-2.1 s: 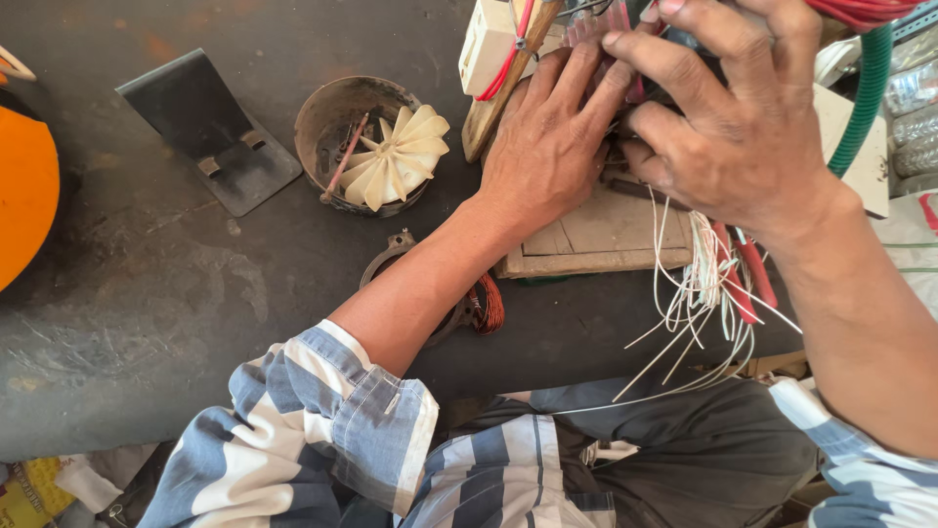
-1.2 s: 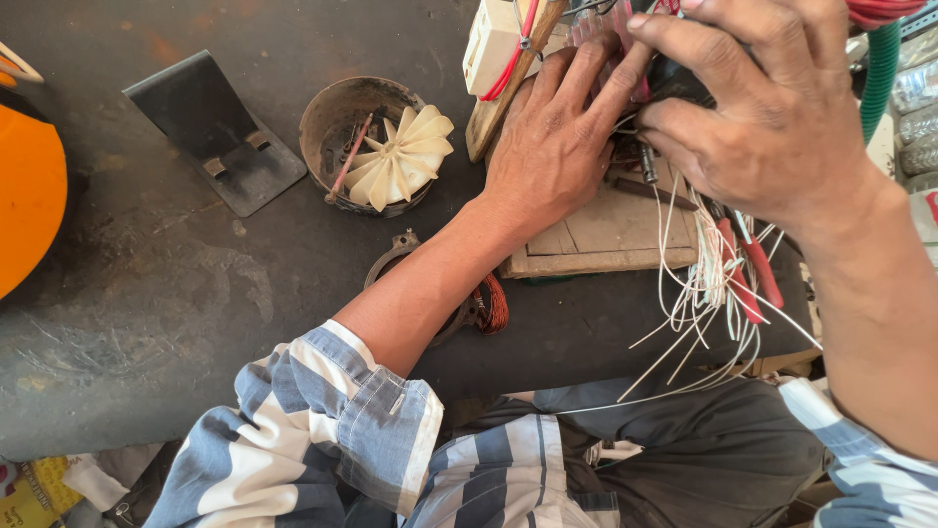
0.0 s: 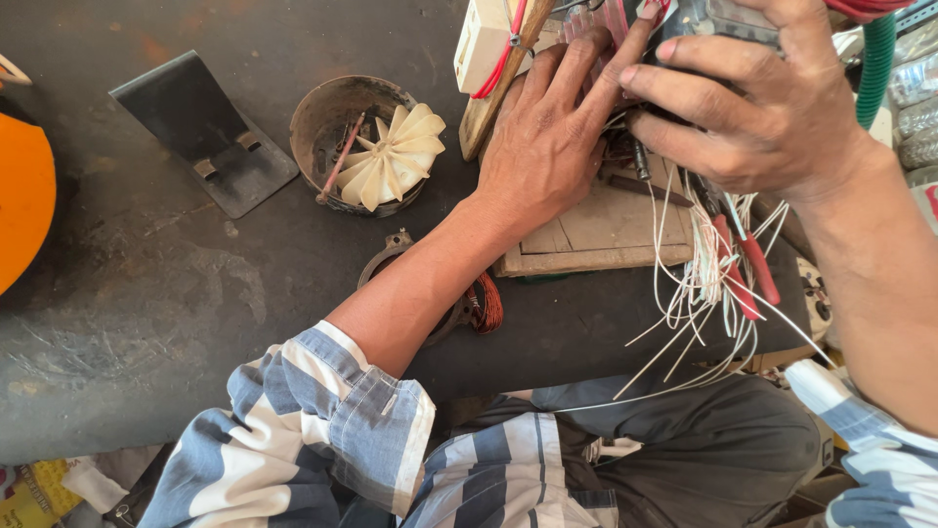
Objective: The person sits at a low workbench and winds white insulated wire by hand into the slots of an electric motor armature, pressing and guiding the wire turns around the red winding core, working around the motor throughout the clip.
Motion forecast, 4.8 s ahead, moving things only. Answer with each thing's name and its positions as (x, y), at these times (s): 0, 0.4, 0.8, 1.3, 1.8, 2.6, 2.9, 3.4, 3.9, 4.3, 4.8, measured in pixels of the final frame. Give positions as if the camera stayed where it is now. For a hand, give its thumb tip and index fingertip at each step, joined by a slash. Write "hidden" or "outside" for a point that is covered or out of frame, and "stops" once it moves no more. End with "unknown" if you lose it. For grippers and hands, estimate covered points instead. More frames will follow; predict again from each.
left hand: (589, 126)/(647, 17) (588, 139)/(628, 33) (589, 144)/(623, 39) (592, 145)/(621, 38) (592, 138)/(617, 41) (604, 140)/(615, 30) (603, 149)/(612, 32) (592, 143)/(607, 40) (586, 144)/(613, 11) (585, 144)/(615, 9) (579, 140)/(612, 13)
right hand: (655, 127)/(650, 117) (648, 121)/(658, 120) (640, 126)/(659, 111) (643, 117)/(661, 109) (643, 125)/(645, 121) (625, 124)/(613, 88) (628, 125)/(610, 86) (646, 127)/(630, 99) (661, 112)/(663, 101) (631, 126)/(639, 119) (645, 182)/(656, 167)

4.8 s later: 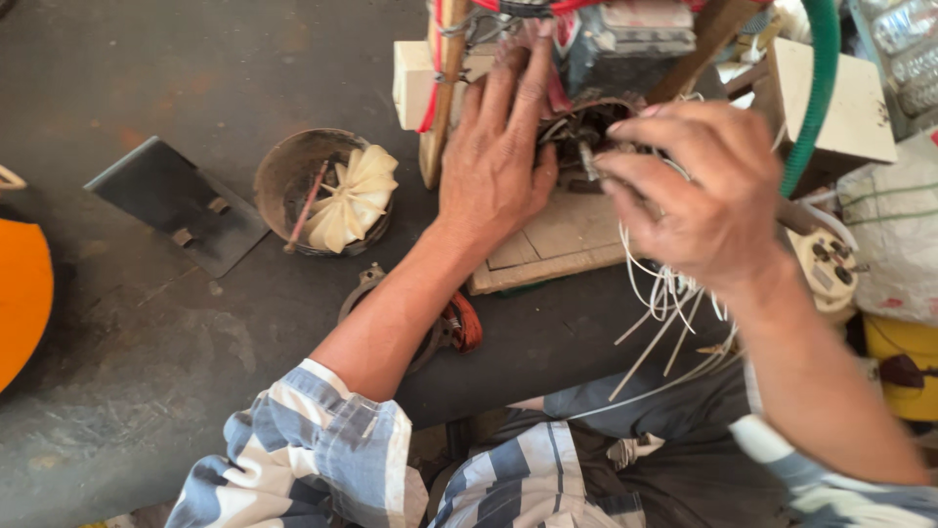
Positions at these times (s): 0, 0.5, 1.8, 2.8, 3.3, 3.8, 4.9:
left hand: (537, 152)/(535, 34) (526, 142)/(522, 40) (521, 137)/(518, 35) (517, 141)/(518, 40) (520, 142)/(518, 45) (526, 138)/(518, 44) (517, 141)/(521, 44)
right hand: (606, 182)/(612, 166) (546, 162)/(562, 146) (540, 125)/(566, 122) (540, 134)/(562, 128) (542, 134)/(563, 130) (542, 127)/(562, 131) (547, 138)/(564, 134)

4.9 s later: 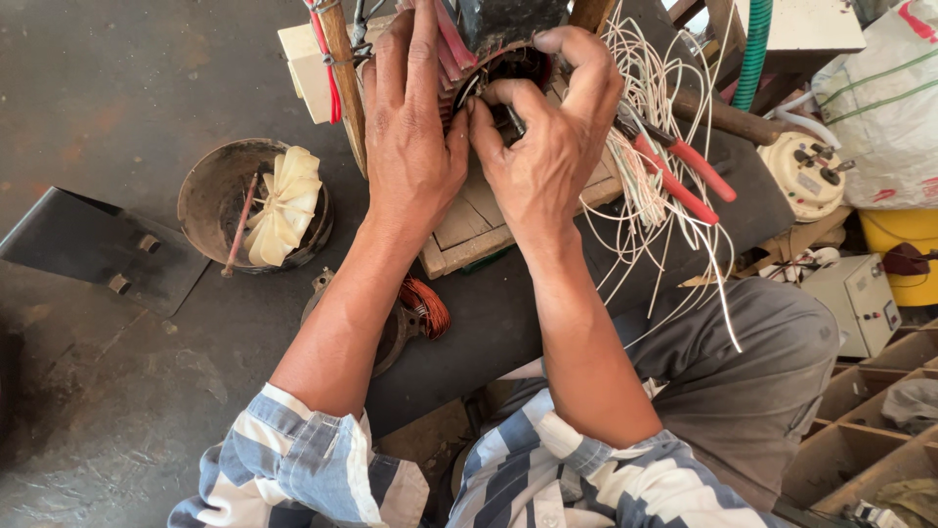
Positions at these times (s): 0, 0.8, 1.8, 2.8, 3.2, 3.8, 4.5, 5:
right hand: (475, 100)/(490, 92) (454, 63)/(482, 72) (474, 100)/(493, 101) (474, 96)/(491, 93) (480, 93)/(494, 95) (474, 90)/(499, 93) (476, 92)/(499, 96) (473, 100)/(496, 100)

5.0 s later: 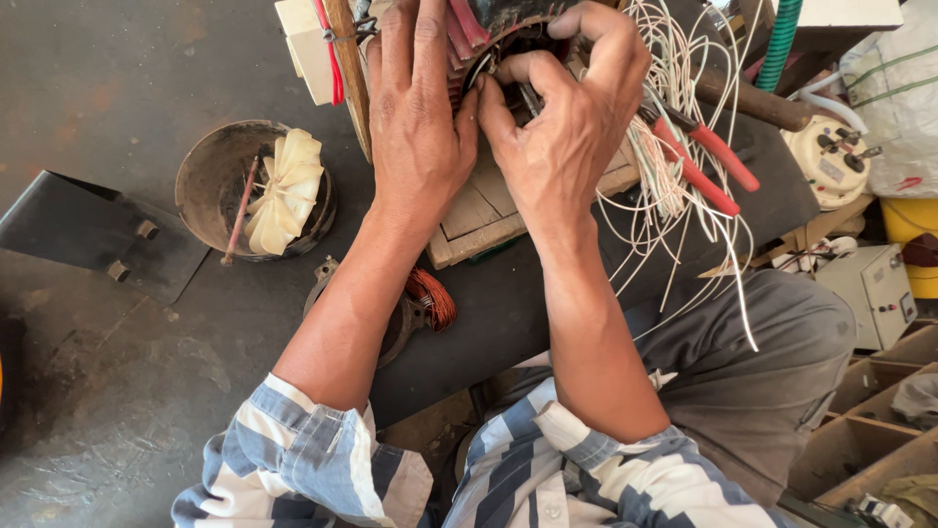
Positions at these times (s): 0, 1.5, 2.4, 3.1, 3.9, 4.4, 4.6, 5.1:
left hand: (462, 89)/outside (461, 94)/(436, 2) (470, 89)/outside (487, 91)/outside (492, 83)/outside (490, 86)/outside stops
right hand: (483, 81)/(508, 80) (477, 72)/(508, 79) (490, 62)/(511, 63) (537, 67)/(524, 65) (540, 54)/(537, 58) (544, 55)/(537, 60) (532, 58)/(534, 61) (536, 48)/(530, 45)

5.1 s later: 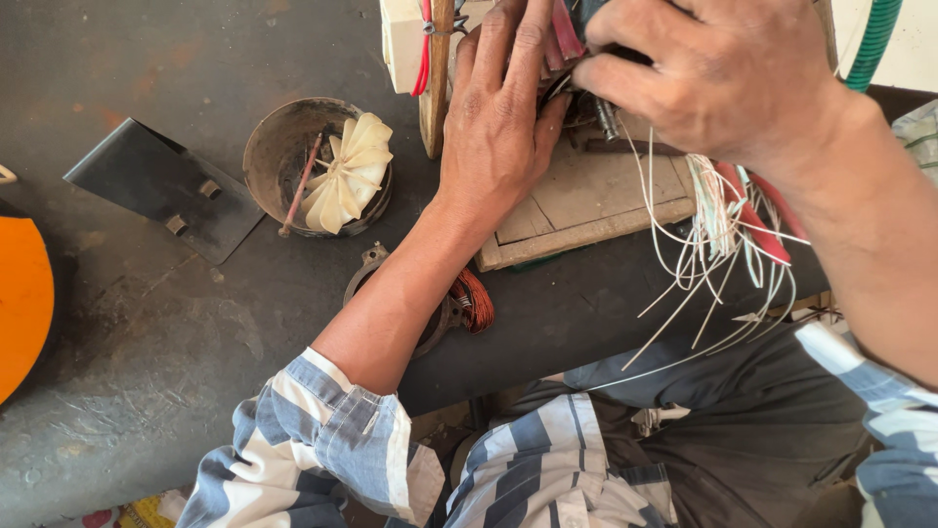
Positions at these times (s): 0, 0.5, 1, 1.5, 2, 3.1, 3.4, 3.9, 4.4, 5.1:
left hand: (553, 103)/outside (553, 98)/outside (550, 98)/(529, 5) (549, 100)/(530, 3) (547, 94)/outside (540, 100)/(527, 15) (542, 101)/(528, 15) (544, 97)/(529, 11) stops
right hand: (621, 68)/(614, 64) (632, 73)/(627, 61) (573, 96)/(588, 99) (579, 97)/(591, 101) (576, 97)/(593, 97) (564, 97)/(587, 99) (569, 105)/(589, 104) (576, 101)/(590, 96) (582, 68)/(592, 92) (588, 56)/(603, 72)

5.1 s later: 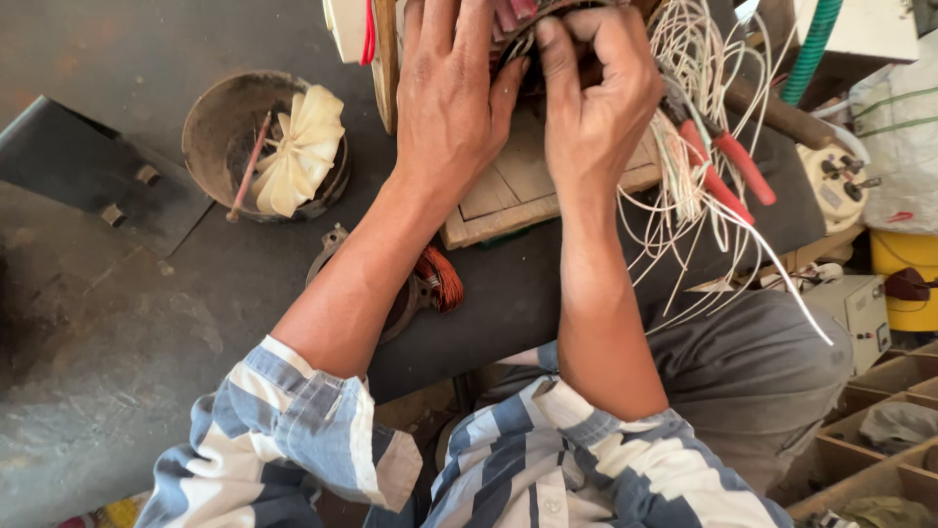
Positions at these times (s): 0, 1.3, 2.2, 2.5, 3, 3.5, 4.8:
right hand: (546, 19)/(563, 36) (527, 74)/(544, 61) (536, 69)/(552, 59) (554, 54)/(563, 55) (540, 66)/(554, 63) (542, 67)/(558, 61) (535, 42)/(557, 53)

